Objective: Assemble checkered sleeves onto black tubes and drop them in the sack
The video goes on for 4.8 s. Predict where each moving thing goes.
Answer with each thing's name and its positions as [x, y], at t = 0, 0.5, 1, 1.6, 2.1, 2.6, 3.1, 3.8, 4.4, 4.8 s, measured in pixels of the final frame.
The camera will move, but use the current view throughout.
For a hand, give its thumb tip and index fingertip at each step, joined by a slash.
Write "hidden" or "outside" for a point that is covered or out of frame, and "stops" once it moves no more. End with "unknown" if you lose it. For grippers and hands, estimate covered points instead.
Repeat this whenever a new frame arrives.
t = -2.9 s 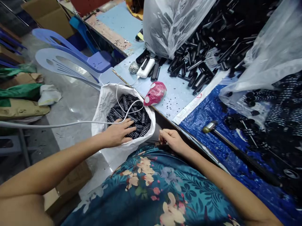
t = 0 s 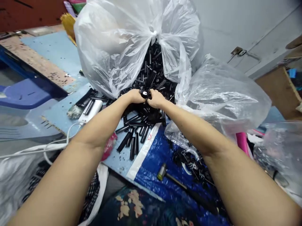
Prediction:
small mallet with yellow tip: [186, 188] [186, 188] [186, 188] [186, 188] [186, 188] [186, 188] [186, 188] [190, 184] [165, 184] [175, 184]
black plastic tube: hidden hidden hidden [133, 140] [166, 161] [173, 167] [175, 176] [153, 157] [153, 155] hidden
checkered sleeve: hidden hidden hidden [197, 156] [190, 176] [181, 176] [177, 181] [152, 159] [153, 157] hidden
left hand: [145, 101]/[145, 98] [140, 129]/[138, 125] [143, 131]/[140, 130] [139, 136]/[135, 133] [173, 163]/[166, 159] [187, 181]/[179, 174] [183, 174]/[180, 170] [155, 165]/[152, 159] [155, 163]/[152, 157] [125, 141]/[123, 140]
right hand: [147, 100]/[148, 92] [180, 160]/[174, 154] [208, 150]/[204, 146] [199, 151]/[195, 145] [200, 164]/[184, 159] [170, 193]/[192, 166] [165, 193]/[191, 179] [187, 186]/[184, 179] [162, 185]/[160, 180] [170, 183]/[170, 177]

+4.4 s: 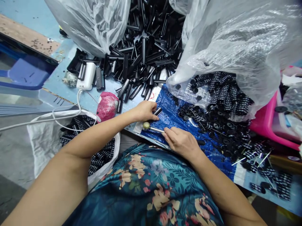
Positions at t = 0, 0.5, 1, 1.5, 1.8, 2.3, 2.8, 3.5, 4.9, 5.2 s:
small mallet with yellow tip: [168, 134] [178, 134] [190, 133] [190, 133] [190, 133] [190, 133] [185, 133] [181, 133] [175, 136] [175, 136]
black plastic tube: hidden hidden hidden [139, 113] [138, 91] hidden hidden hidden hidden hidden
black plastic tube: hidden hidden hidden hidden hidden [187, 117] [178, 116] [159, 109] hidden hidden
checkered sleeve: hidden hidden hidden [231, 110] [202, 121] [194, 120] [185, 126] [158, 111] hidden hidden
left hand: [159, 120]/[155, 113] [124, 98]/[122, 98] unknown
right hand: [165, 135]/[164, 132] [174, 134]/[174, 130] [225, 97]/[231, 95] [240, 106]/[238, 106] [223, 108]/[203, 111] [210, 112]/[191, 108] [170, 141]/[202, 116] [179, 135]/[182, 126] [194, 123]/[192, 119] [214, 98]/[222, 95]

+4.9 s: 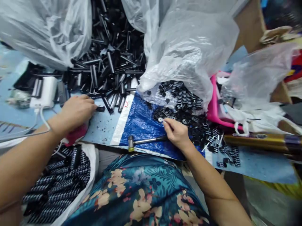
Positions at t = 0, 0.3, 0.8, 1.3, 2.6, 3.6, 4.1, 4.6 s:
black plastic tube: hidden hidden [86, 87] [145, 115] [145, 118] [133, 119] hidden hidden
checkered sleeve: hidden hidden [189, 108] [174, 122] [146, 119] [133, 121] hidden hidden
left hand: [103, 110]/[94, 113] [100, 107]/[97, 108] [97, 95]/[92, 101] [153, 114]/[148, 117] [149, 122]/[147, 119] [134, 127]/[129, 123] [116, 102]/[112, 103] [103, 93]/[105, 91]
right hand: [167, 125]/[165, 121] [180, 100]/[185, 97] [191, 109]/[187, 105] [182, 109]/[168, 111] [150, 146]/[158, 123] [147, 141]/[146, 140] [164, 119]/[163, 117] [178, 92]/[180, 95]

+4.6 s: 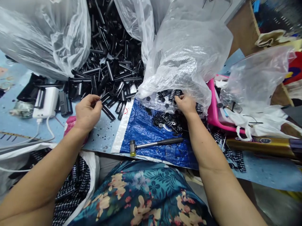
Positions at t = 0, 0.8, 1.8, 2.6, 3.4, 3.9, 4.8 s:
checkered sleeve: hidden [130, 128] [141, 134] [141, 132] [140, 132] [145, 135] [145, 136]
small black disc: hidden [168, 102] [149, 125] [151, 121] hidden hidden hidden
small black disc: hidden hidden hidden hidden [167, 105] [154, 125] hidden
left hand: [101, 102]/[103, 100] [136, 114]/[135, 117] [149, 126]/[147, 128] [147, 125]/[147, 127] [145, 121]/[145, 120] [152, 129]/[150, 132] [108, 111]/[107, 112]
right hand: [176, 97]/[177, 100] [161, 105]/[160, 103] [152, 127]/[150, 123] [153, 118]/[151, 118] [167, 106]/[166, 104] [156, 124]/[153, 121] [141, 151]/[147, 123]

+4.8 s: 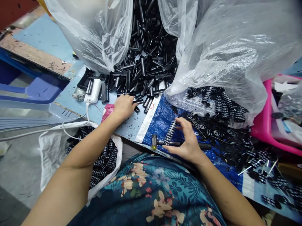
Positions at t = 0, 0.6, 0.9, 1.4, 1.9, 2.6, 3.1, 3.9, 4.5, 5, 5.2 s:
small mallet with yellow tip: [178, 144] [178, 144] [178, 144] [178, 144] [178, 144] [178, 144] [178, 135] [179, 132] [181, 141] stops
checkered sleeve: [171, 132] [172, 133] [177, 136] [175, 135] [175, 135] [172, 130] [153, 126] [154, 124] hidden hidden hidden
black plastic tube: [136, 101] [155, 115] [161, 120] [172, 132] [172, 132] [171, 127] [153, 125] [154, 122] hidden hidden hidden
black plastic tube: hidden hidden hidden hidden hidden hidden hidden hidden [136, 108] [140, 118] [157, 121]
checkered sleeve: hidden hidden hidden hidden hidden hidden hidden hidden hidden [204, 115] [193, 128]
left hand: [137, 104]/[135, 104] [162, 120]/[162, 116] [166, 117]/[164, 118] [178, 128]/[175, 127] [179, 130]/[173, 128] [174, 130]/[168, 127] [156, 132]/[151, 128] [154, 131]/[152, 127] [135, 110]/[135, 113] [147, 111]/[142, 110] [164, 116]/[162, 117]
right hand: [164, 145]/[175, 119] [166, 148]/[177, 119] [168, 149]/[183, 125] [167, 145]/[188, 128] [169, 145]/[187, 129] [168, 149]/[183, 128] [178, 135]/[176, 132] [178, 133]/[176, 128] [201, 108]/[203, 106] [209, 110]/[202, 107] [203, 116]/[187, 120]

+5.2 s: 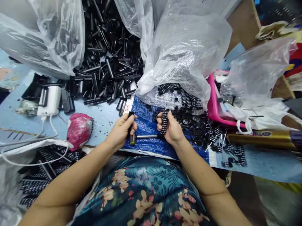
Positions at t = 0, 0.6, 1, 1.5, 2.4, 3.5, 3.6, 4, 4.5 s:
small mallet with yellow tip: [157, 136] [157, 136] [157, 136] [157, 136] [140, 140] [156, 138] stops
black plastic tube: [130, 122] [146, 123] [145, 122] [143, 129] [130, 125] hidden hidden hidden hidden
checkered sleeve: [165, 122] [155, 121] [147, 133] [145, 131] [130, 127] hidden hidden hidden hidden
black plastic tube: hidden hidden hidden hidden hidden hidden [106, 106] [86, 95] [139, 119]
checkered sleeve: hidden hidden hidden hidden hidden [189, 104] [188, 104] [177, 119] [162, 125]
left hand: [136, 116]/[135, 117] [158, 127]/[153, 128] [145, 119]/[146, 127] [148, 126]/[145, 125] [134, 132]/[128, 128] [113, 109]/[111, 109] [110, 107]/[108, 107] [92, 98]/[84, 93] [143, 120]/[141, 121]
right hand: [170, 110]/[160, 116] [154, 129]/[157, 109] [143, 145]/[155, 120] [142, 144]/[153, 120] [139, 143]/[138, 139] [185, 106]/[189, 99] [185, 107]/[188, 99] [183, 115]/[174, 113] [169, 112]/[158, 115]

